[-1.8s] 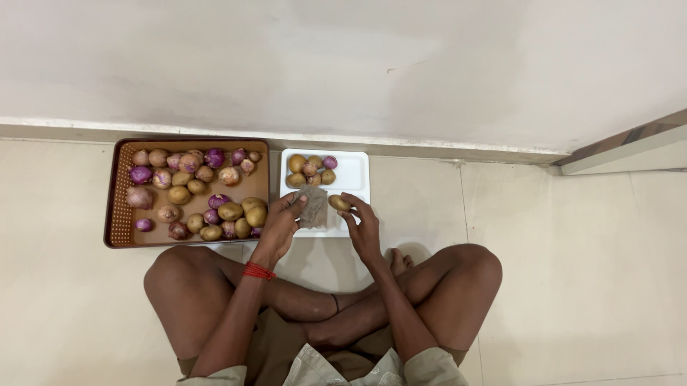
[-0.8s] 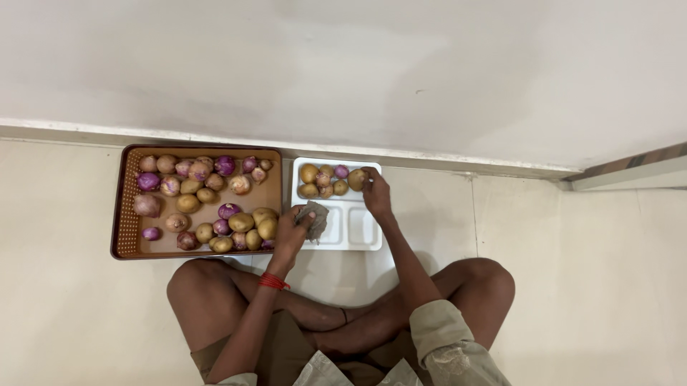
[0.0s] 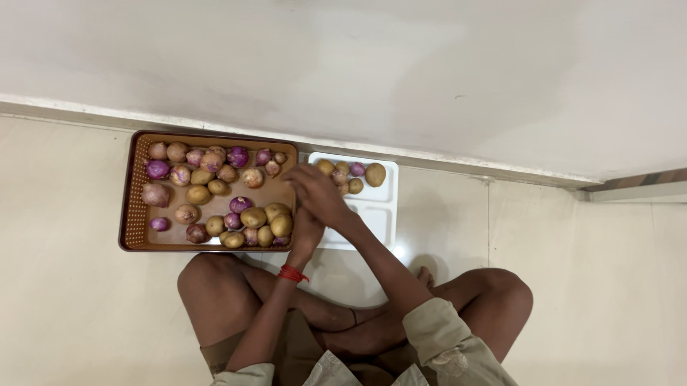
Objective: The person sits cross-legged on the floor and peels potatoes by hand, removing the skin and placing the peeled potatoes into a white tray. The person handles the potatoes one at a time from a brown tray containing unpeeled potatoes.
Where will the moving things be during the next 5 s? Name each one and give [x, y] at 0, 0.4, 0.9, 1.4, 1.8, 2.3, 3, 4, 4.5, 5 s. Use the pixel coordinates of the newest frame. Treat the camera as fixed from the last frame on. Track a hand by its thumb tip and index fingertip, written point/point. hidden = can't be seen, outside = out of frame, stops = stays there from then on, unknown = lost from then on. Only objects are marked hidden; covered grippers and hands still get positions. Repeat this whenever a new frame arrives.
grey cloth scrap: [337, 210] [338, 205] [333, 207] [333, 209] [335, 205] [347, 203] [367, 219] [378, 218] stops
small oval yellow potato: [265, 236] [265, 236] [265, 236] [261, 217] [258, 199] [352, 205] hidden hidden hidden hidden
left hand: [325, 214]/[326, 209] [332, 220]/[329, 200] [328, 207]/[322, 193] [328, 207]/[329, 200] [327, 210]/[319, 193] [342, 218]/[346, 193] [369, 229]/[379, 215] stops
right hand: [292, 186]/[287, 179] [274, 208]/[271, 202] [263, 216]/[241, 201] [235, 238]/[217, 236] [262, 214]/[252, 188] [361, 210]/[353, 193] [379, 212]/[369, 204] [385, 213]/[376, 202] stops

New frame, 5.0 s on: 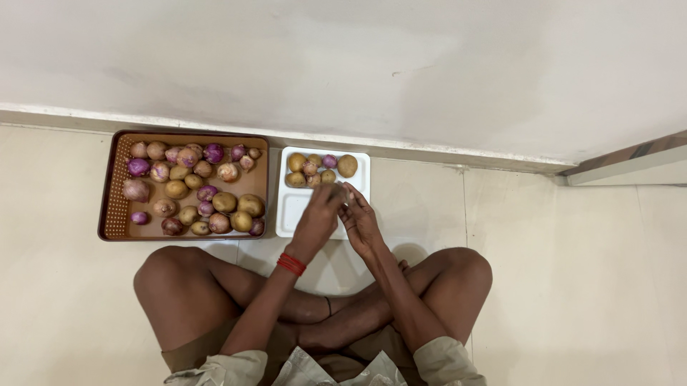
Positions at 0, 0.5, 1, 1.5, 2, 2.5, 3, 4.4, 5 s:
small oval yellow potato: hidden hidden [343, 196] [332, 196] [329, 195] [344, 192] [342, 191] [338, 190] [332, 193]
left hand: [334, 208]/[345, 193] [335, 198]/[344, 186] [330, 204]/[341, 190] [323, 198]/[330, 186] [323, 190]/[328, 182] [331, 204]/[340, 187] [327, 207]/[340, 190] [326, 201]/[339, 184] [322, 192]/[329, 184]
right hand: [350, 196]/[344, 184] [350, 194]/[346, 182] [346, 196]/[341, 185] [335, 202]/[334, 188] [330, 206]/[340, 180] [351, 192]/[342, 188] [349, 194]/[342, 186] [338, 200]/[349, 172] [336, 203]/[352, 167]

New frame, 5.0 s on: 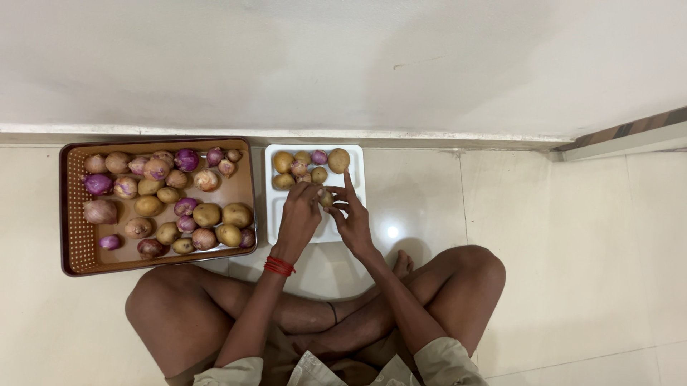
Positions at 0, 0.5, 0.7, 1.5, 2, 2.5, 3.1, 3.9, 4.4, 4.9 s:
left hand: [316, 198]/[323, 189] [321, 194]/[324, 187] [320, 196]/[323, 185] [324, 202]/[336, 189] [327, 204]/[336, 191] [331, 207]/[342, 193] [325, 198]/[329, 185] [322, 197]/[324, 187] [321, 206]/[334, 194] [319, 205]/[328, 189]
right hand: [332, 208]/[348, 169] [328, 210]/[343, 173] [333, 204]/[334, 183] [349, 192]/[334, 185] [347, 194]/[335, 185] [349, 193]/[336, 188] [346, 195]/[332, 187] [346, 192]/[331, 187] [347, 196]/[332, 193] [345, 197]/[332, 193]

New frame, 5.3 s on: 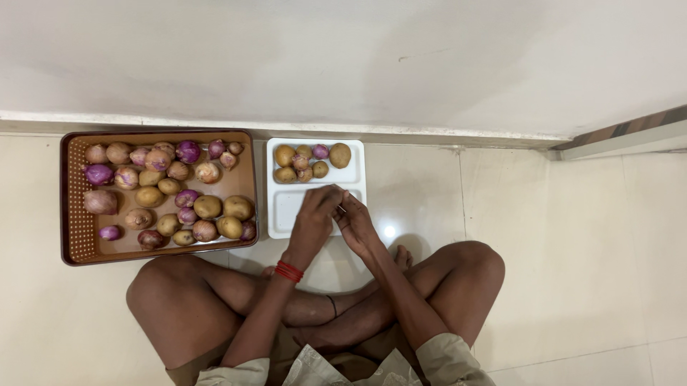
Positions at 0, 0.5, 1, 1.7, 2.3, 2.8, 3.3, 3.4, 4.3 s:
left hand: [326, 211]/[340, 194] [326, 210]/[340, 193] [319, 201]/[329, 186] [327, 210]/[339, 196] [320, 203]/[331, 188] [324, 205]/[337, 190] [322, 205]/[334, 188] [323, 201]/[330, 185] [319, 199]/[328, 183]
right hand: [347, 194]/[334, 191] [347, 193]/[333, 189] [339, 199]/[333, 186] [339, 200]/[337, 187] [333, 206]/[338, 182] [345, 196]/[335, 187] [351, 194]/[336, 193] [349, 195]/[334, 192] [332, 206]/[331, 187]

